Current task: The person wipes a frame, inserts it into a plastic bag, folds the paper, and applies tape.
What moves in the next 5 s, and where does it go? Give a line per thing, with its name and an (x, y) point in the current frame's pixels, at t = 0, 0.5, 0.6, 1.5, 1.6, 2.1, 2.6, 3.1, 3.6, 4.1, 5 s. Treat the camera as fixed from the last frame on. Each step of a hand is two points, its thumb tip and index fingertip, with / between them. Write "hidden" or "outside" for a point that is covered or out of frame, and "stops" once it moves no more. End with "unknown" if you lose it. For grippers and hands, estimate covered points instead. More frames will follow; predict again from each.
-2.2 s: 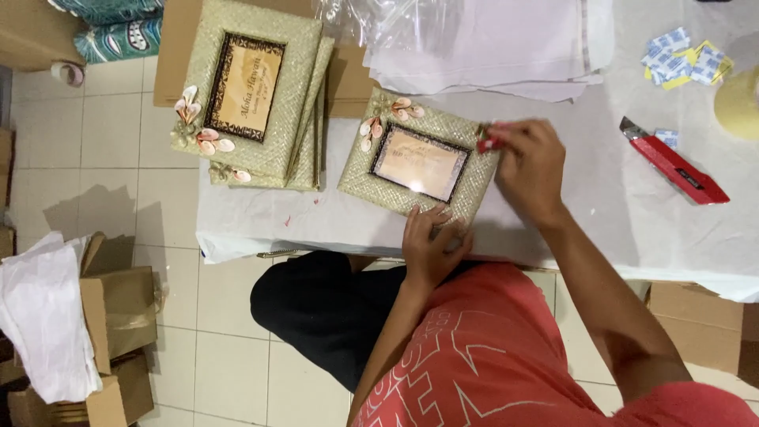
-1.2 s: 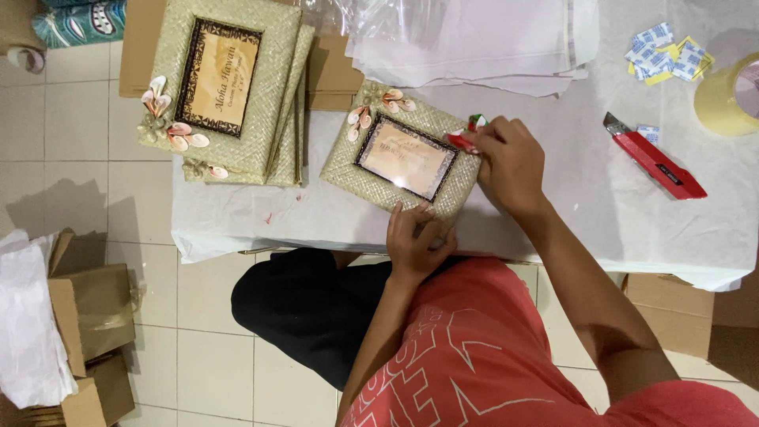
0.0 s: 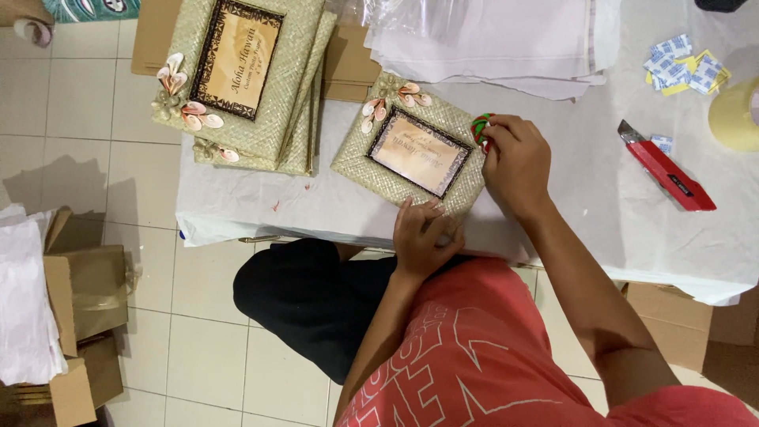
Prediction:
woven photo frame with shell flowers: (419, 154) (420, 154) (420, 153) (412, 152) (412, 152) (416, 156) (425, 161) (442, 134) stops
small red multicolored cloth: (482, 130) (462, 180) (460, 174) (447, 124) (442, 115) (456, 135) (473, 147) (486, 155) (474, 144) (470, 127) (482, 155)
left hand: (462, 227)/(448, 225) (461, 226)/(449, 223) (461, 226)/(448, 222) (453, 227)/(444, 227) (453, 227)/(443, 226) (454, 237)/(444, 228) (456, 239)/(453, 228) (429, 214)/(437, 200) (447, 225)/(461, 210) stops
right hand: (495, 136)/(485, 138) (468, 190)/(464, 191) (453, 208)/(451, 198) (455, 119)/(446, 120) (452, 110)/(442, 112) (449, 143)/(459, 117) (458, 154)/(480, 133) (483, 158)/(491, 135) (482, 145)/(477, 142) (480, 125)/(477, 122) (483, 145)/(484, 145)

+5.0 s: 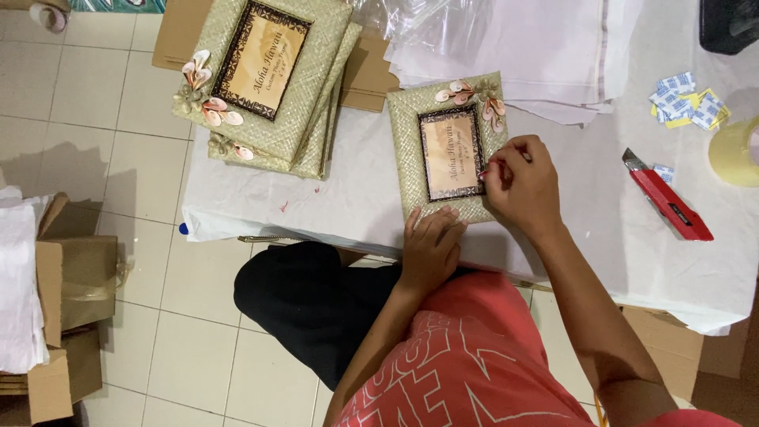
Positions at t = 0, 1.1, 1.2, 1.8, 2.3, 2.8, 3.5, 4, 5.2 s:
small red multicolored cloth: (491, 173) (492, 146) (493, 150) (501, 191) (493, 151) (497, 198) (490, 160) (481, 215) (448, 225)
left hand: (456, 237)/(469, 224) (458, 235)/(466, 225) (461, 233)/(467, 224) (463, 230)/(469, 224) (461, 229)/(468, 223) (462, 228)/(471, 221) (457, 228)/(467, 220) (458, 228)/(460, 222) (435, 225)/(438, 218)
right hand: (493, 164)/(493, 164) (503, 138)/(484, 140) (502, 144)/(486, 147) (508, 184)/(498, 184) (501, 143)/(487, 145) (510, 195)/(494, 194) (498, 154)/(486, 151) (488, 211)/(477, 210) (487, 70)/(479, 64)

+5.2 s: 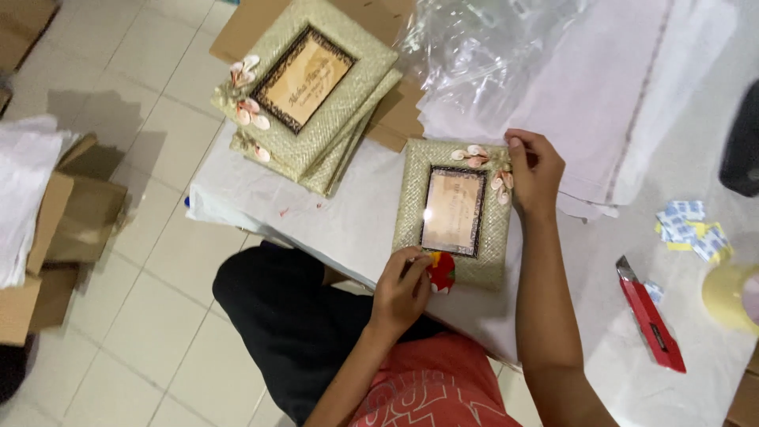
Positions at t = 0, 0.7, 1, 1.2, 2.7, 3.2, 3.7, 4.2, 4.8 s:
woven photo frame with shell flowers: (453, 211) (447, 212) (447, 213) (445, 214) (444, 220) stops
small red multicolored cloth: (440, 270) (410, 231) (408, 172) (415, 162) (412, 149) (393, 139) (445, 141) (413, 151) (418, 168)
left hand: (428, 266)/(432, 261) (405, 223)/(403, 211) (415, 168)/(394, 149) (413, 159)/(411, 152) (412, 154)/(410, 139) (392, 138)/(381, 115) (444, 175)/(454, 147) (402, 169)/(412, 144) (396, 174)/(416, 167)
right hand: (514, 140)/(509, 133) (506, 144)/(499, 137) (507, 142)/(497, 136) (507, 144)/(497, 137) (485, 156)/(484, 145) stops

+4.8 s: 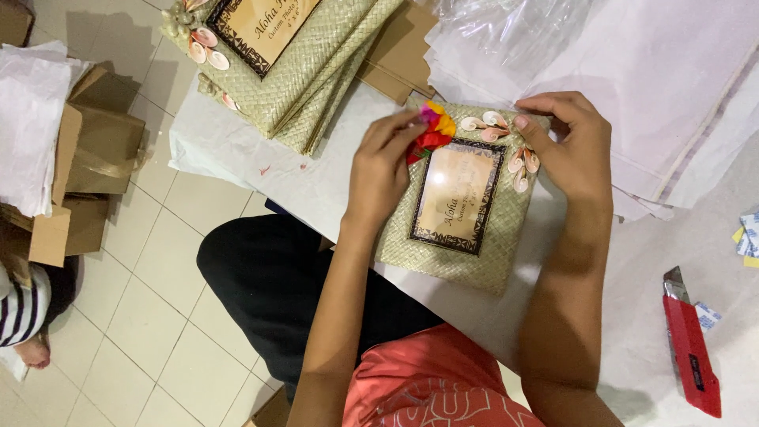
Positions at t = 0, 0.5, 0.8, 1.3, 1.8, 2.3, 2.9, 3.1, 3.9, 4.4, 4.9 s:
small red multicolored cloth: (432, 129) (402, 182) (412, 209) (428, 198) (451, 169) (496, 166) (462, 157) (460, 159) (449, 232) (481, 165) (488, 187)
left hand: (405, 136)/(429, 129) (379, 186)/(399, 181) (413, 212)/(415, 206) (439, 210)/(443, 198) (437, 170)/(450, 157) (465, 171)/(497, 153) (436, 160)/(458, 148) (439, 159)/(458, 154) (431, 228)/(453, 227) (453, 168)/(477, 154) (484, 195)/(490, 189)

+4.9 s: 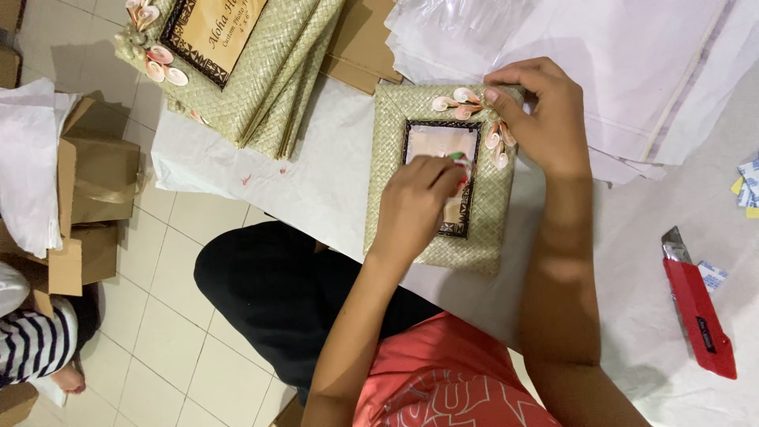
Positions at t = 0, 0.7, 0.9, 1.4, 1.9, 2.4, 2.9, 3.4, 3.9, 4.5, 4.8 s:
small red multicolored cloth: (459, 171) (461, 199) (468, 174) (473, 156) (458, 229) (467, 204) (467, 170) (466, 167) (450, 232) (452, 191) (467, 144)
left hand: (456, 179)/(461, 172) (442, 194)/(461, 186) (445, 172)/(466, 161) (445, 159)/(469, 145) (421, 246)/(461, 228) (457, 203)/(463, 194) (459, 172)/(474, 164) (445, 164)/(473, 159) (426, 235)/(458, 218) (451, 193)/(458, 180) (466, 143)/(466, 132)

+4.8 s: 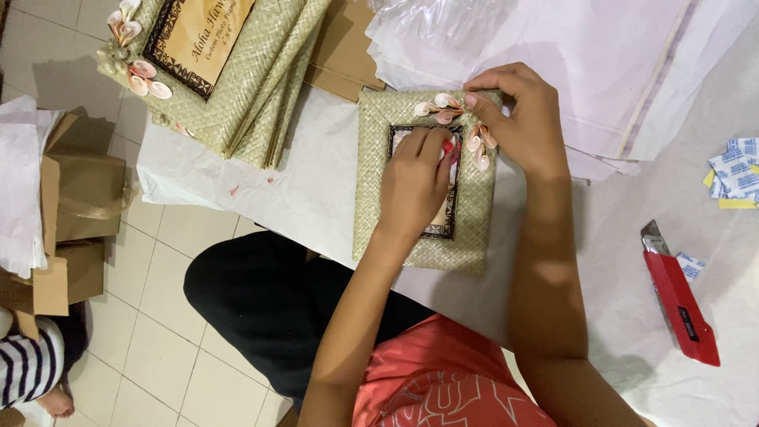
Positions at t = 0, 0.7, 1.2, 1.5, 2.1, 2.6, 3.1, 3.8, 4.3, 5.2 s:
small red multicolored cloth: (449, 149) (406, 137) (395, 203) (396, 219) (407, 153) (401, 153) (412, 217) (440, 140) (427, 195) (447, 160)
left hand: (448, 149)/(448, 138) (401, 140)/(404, 136) (381, 217)/(399, 208) (391, 233)/(401, 226) (402, 145)/(403, 148) (401, 164)/(407, 161) (400, 229)/(413, 219) (417, 149)/(431, 133) (412, 209)/(433, 197) (438, 167)/(446, 156)

